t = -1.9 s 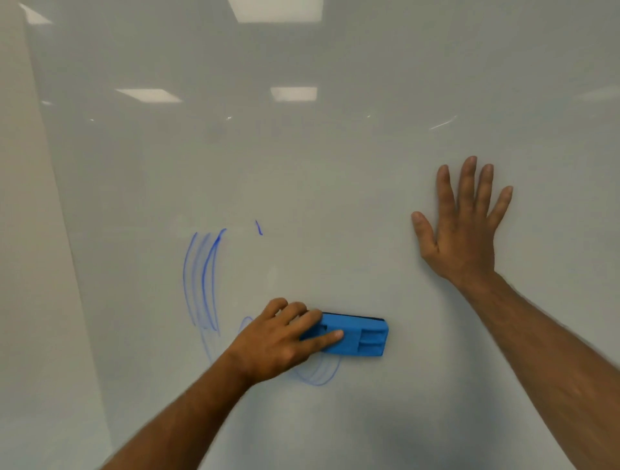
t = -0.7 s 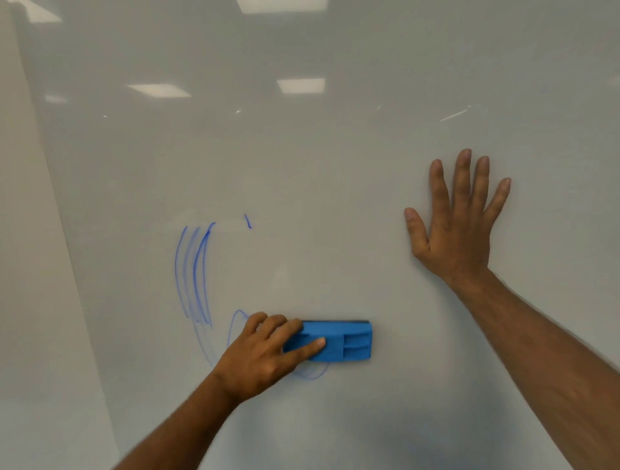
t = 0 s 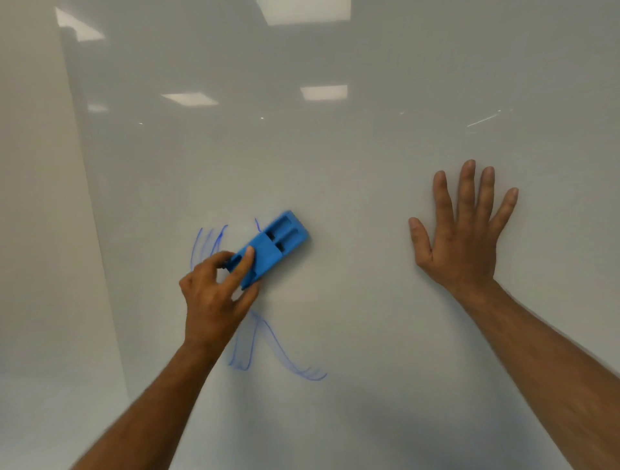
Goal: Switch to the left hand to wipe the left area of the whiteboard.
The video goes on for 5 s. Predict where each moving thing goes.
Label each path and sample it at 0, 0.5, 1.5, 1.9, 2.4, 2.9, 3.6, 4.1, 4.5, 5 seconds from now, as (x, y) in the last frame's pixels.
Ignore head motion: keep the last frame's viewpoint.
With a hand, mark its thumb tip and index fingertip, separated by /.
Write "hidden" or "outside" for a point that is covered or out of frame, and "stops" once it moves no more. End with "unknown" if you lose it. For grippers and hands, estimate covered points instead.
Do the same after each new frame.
blue whiteboard eraser: (265, 249) (205, 212) (219, 276) (228, 245) (252, 328) (240, 286) (233, 343) (225, 320) (234, 385) (213, 297)
left hand: (249, 274)/(243, 246) (216, 247)/(188, 220) (200, 290)/(202, 270) (212, 267)/(208, 241) (226, 323)/(243, 319) (219, 301)/(223, 282) (203, 337)/(220, 327) (201, 334)/(209, 315) (202, 375)/(232, 374) (199, 326)/(199, 301)
right hand: (417, 214)/(448, 171) (406, 218)/(432, 172) (325, 232)/(325, 189) stops

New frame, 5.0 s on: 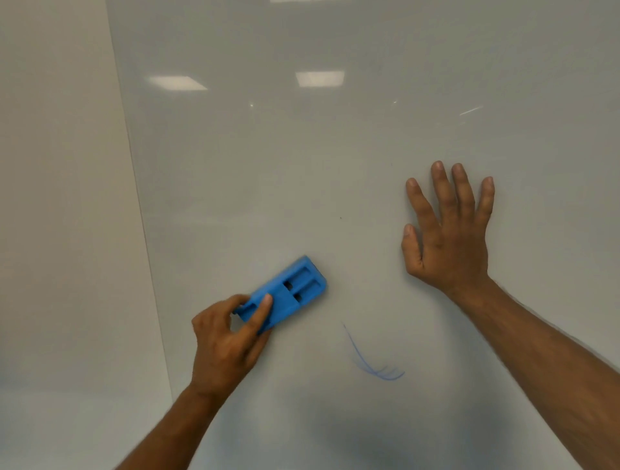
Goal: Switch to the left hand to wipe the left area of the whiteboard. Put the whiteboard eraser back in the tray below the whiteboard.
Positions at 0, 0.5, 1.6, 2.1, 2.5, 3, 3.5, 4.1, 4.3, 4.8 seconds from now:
blue whiteboard eraser: (281, 295) (340, 372) (390, 344) (422, 391) (431, 389) (444, 309) (473, 395) (489, 449) outside outside
left hand: (266, 327)/(268, 299) (303, 364)/(335, 362) (353, 346)/(379, 332) (378, 383)/(412, 376) (390, 384)/(426, 381) (410, 331)/(436, 309) (422, 402)/(473, 385) outside/(485, 448) outside outside
right hand: (412, 220)/(418, 175) (411, 220)/(416, 177) (408, 226)/(414, 180) (408, 233)/(409, 189) (435, 233)/(447, 185) (504, 213)/(533, 162) (506, 247)/(524, 199) outside/(492, 413) outside/(498, 462) outside

